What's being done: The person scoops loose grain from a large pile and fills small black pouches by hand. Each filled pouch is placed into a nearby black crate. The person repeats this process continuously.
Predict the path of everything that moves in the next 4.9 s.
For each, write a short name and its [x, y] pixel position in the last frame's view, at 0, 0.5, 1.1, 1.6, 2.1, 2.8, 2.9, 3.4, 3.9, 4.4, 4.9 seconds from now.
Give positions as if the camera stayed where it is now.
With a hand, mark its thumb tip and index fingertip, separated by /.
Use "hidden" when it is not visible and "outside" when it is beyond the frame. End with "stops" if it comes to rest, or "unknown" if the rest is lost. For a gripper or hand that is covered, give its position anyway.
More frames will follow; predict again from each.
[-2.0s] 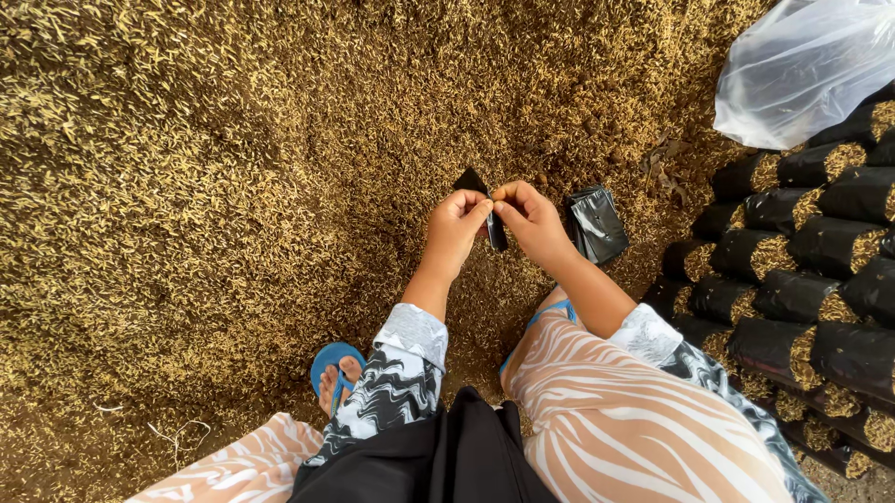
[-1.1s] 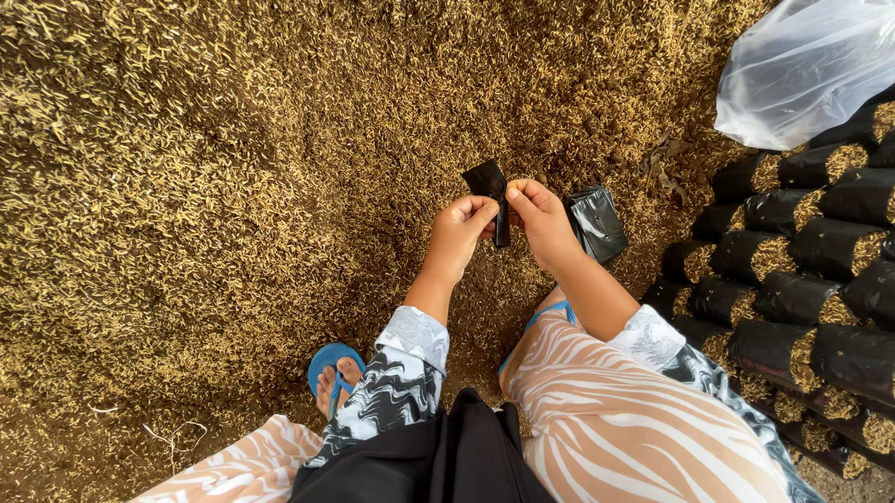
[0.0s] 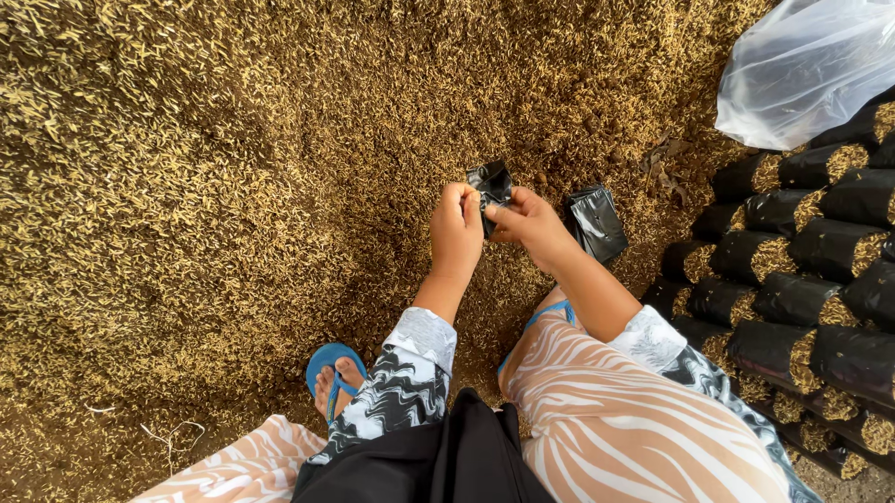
small black plastic pouch: [491, 190] [490, 184] [496, 190] [492, 195] [497, 200] [515, 198] [510, 205] [490, 202] [496, 201] [510, 206] [514, 199]
left hand: [475, 195]/[471, 196] [500, 210]/[468, 183] [469, 205]/[467, 198] [476, 213]/[463, 192] [477, 211]/[459, 204] [482, 198]/[474, 179] [481, 197]/[476, 175] [456, 204]/[456, 203] [457, 201]/[456, 202] [477, 205]/[476, 198] [484, 216]/[489, 203]
right hand: [495, 211]/[493, 201] [512, 194]/[514, 189] [513, 203]/[530, 174] [517, 199]/[521, 186] [525, 205]/[524, 177] [519, 216]/[515, 210] [520, 221]/[512, 208] [535, 195]/[523, 201] [549, 165]/[537, 175] [528, 178]/[504, 189] [541, 168]/[519, 178]

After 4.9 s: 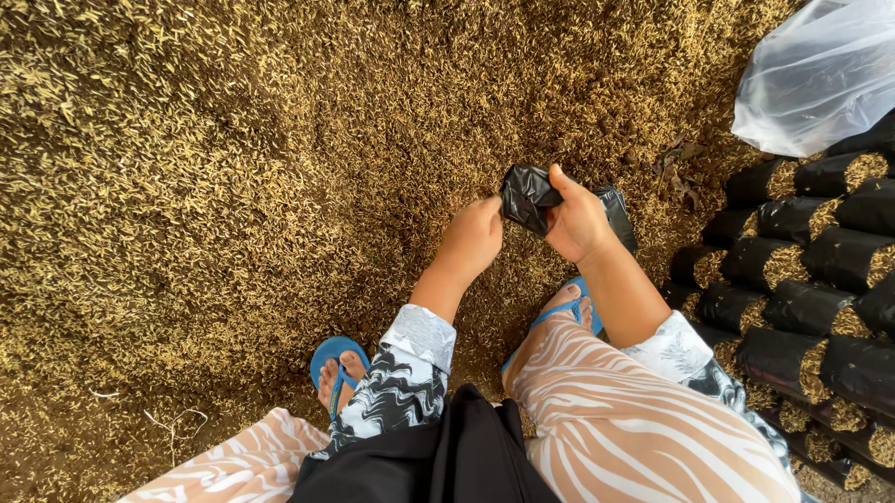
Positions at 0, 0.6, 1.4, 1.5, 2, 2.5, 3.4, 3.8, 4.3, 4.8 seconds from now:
small black plastic pouch: [527, 197] [515, 196] [507, 201] [504, 202] [478, 209] [472, 207] [476, 180] [465, 181] [448, 188] [453, 206]
left hand: [497, 213]/[502, 201] [486, 173]/[476, 182] [475, 196]/[471, 185] [480, 194]/[463, 177] [462, 208]/[457, 208] [459, 193]/[450, 192] [462, 165]/[455, 166] [450, 168]/[443, 169] [431, 174]/[422, 175] [440, 188]/[432, 189]
right hand: [556, 167]/[534, 176] [492, 234]/[486, 211] [543, 168]/[508, 174] [546, 164]/[496, 178] [485, 194]/[463, 206] outside unknown

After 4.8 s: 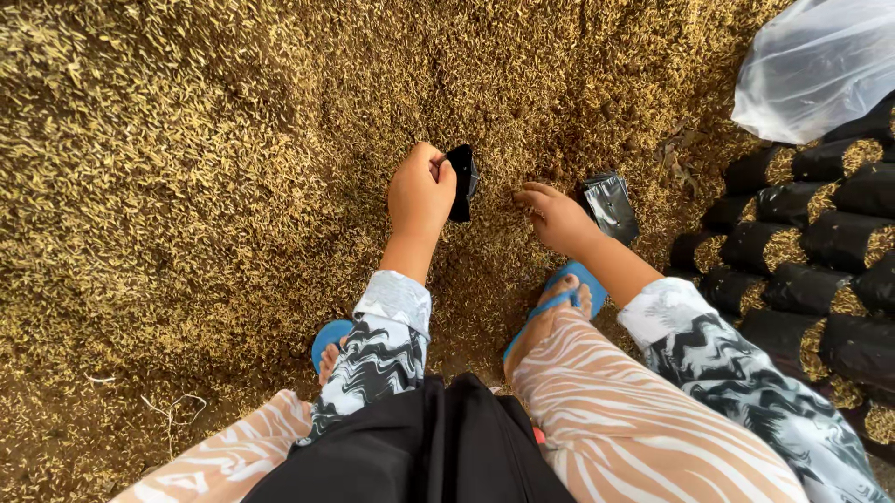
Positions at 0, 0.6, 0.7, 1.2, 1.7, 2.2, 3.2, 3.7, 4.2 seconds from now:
small black plastic pouch: [461, 183] [482, 183] [487, 182] [482, 122] [501, 129] [474, 204] [517, 179] [508, 170] [502, 163]
left hand: [449, 164]/[441, 165] [468, 163]/[461, 164] [474, 158]/[467, 159] [469, 104]/[463, 104] [489, 109]/[483, 108] [462, 184]/[453, 184] [501, 155]/[498, 151] [492, 157]/[485, 152] [490, 172]/[477, 160]
right hand: [534, 221]/[515, 197] [600, 329]/[598, 323] [585, 345]/[583, 339] [529, 320]/[528, 316] [538, 279]/[537, 276] [500, 171]/[497, 136] [526, 137]/[521, 128] [524, 162]/[530, 155] [521, 163]/[532, 145]

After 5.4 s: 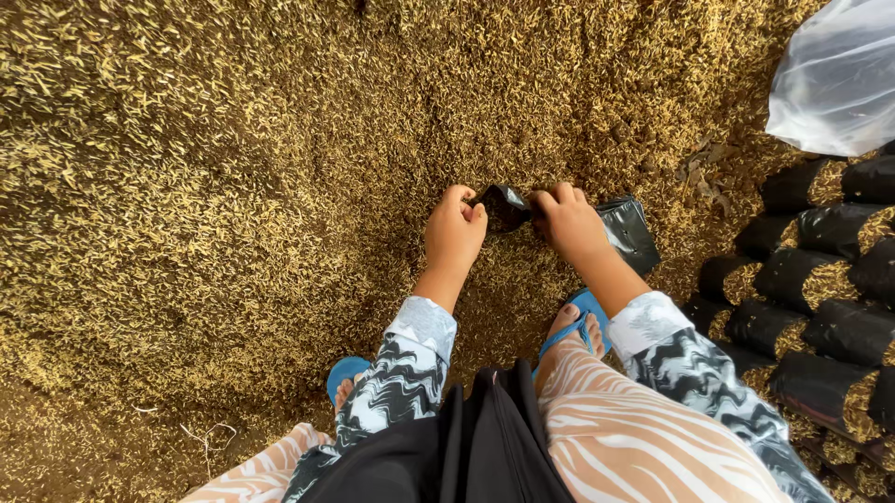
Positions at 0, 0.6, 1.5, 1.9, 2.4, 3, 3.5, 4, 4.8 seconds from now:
left hand: [481, 208]/[470, 197] [485, 208]/[474, 196] [489, 213]/[471, 208] [494, 214]/[475, 225] [491, 214]/[478, 224] [483, 219]/[475, 224] [479, 215]/[471, 225] [479, 215]/[470, 225] [483, 225]/[478, 230]
right hand: [543, 219]/[542, 196] [616, 131]/[630, 98] [546, 149]/[523, 134] [602, 126]/[597, 112] [530, 176]/[522, 162] [508, 187]/[498, 181] [531, 206]/[523, 203] [514, 256]/[499, 244] [512, 235]/[487, 212]

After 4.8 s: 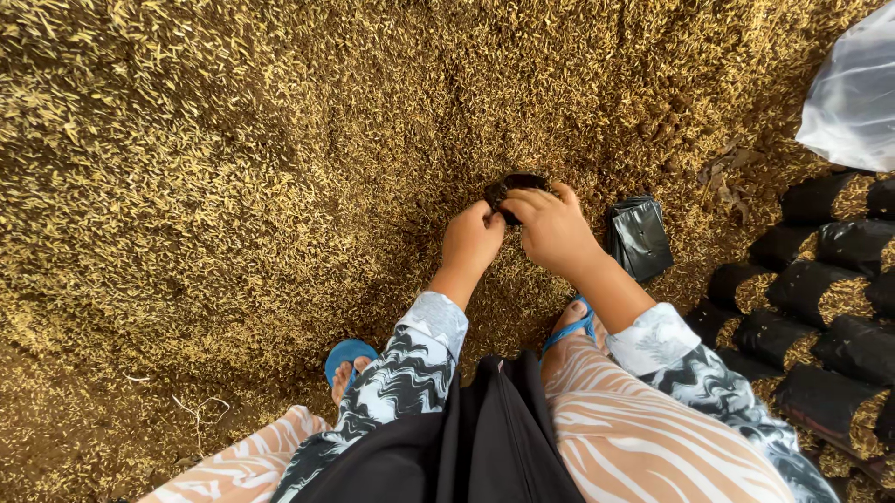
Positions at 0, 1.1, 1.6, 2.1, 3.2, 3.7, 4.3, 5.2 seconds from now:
left hand: [501, 215]/[495, 220] [505, 211]/[491, 209] [508, 177]/[500, 179] [506, 196]/[497, 177] [494, 210]/[474, 190] [514, 211]/[512, 241] [509, 218]/[514, 231] [517, 219]/[519, 240]
right hand: [532, 228]/[508, 202] [534, 228]/[513, 212] [539, 208]/[554, 188] [534, 217]/[526, 196] [522, 255]/[539, 224] [567, 195]/[561, 185] [565, 170]/[551, 156] [532, 178]/[537, 167]

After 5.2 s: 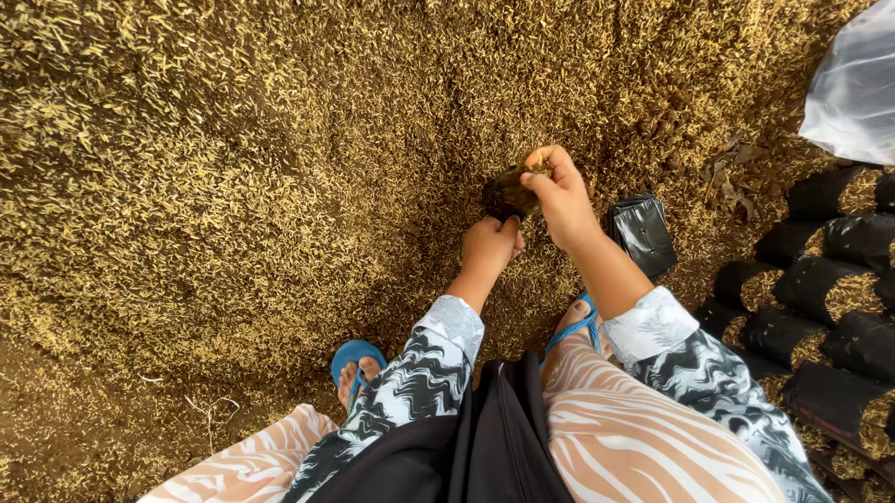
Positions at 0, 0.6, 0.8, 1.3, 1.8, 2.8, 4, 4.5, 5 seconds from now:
small black plastic pouch: [509, 196] [505, 194] [505, 192] [494, 209] [499, 198] [508, 195] [508, 194] [512, 197] [515, 197]
left hand: [515, 218]/[518, 240] [509, 224]/[505, 236] [508, 224]/[508, 237] [500, 227]/[496, 245] [495, 208]/[473, 206] [479, 191]/[475, 193] [490, 208]/[485, 213] [499, 188]/[492, 177] [503, 180]/[495, 177]
right hand: [528, 177]/[533, 166] [520, 230]/[498, 197] [518, 232]/[499, 201] [472, 171]/[458, 130] [510, 176]/[504, 162] [513, 236]/[493, 214] [509, 218]/[501, 194] [521, 184]/[527, 167] [517, 177]/[523, 165]

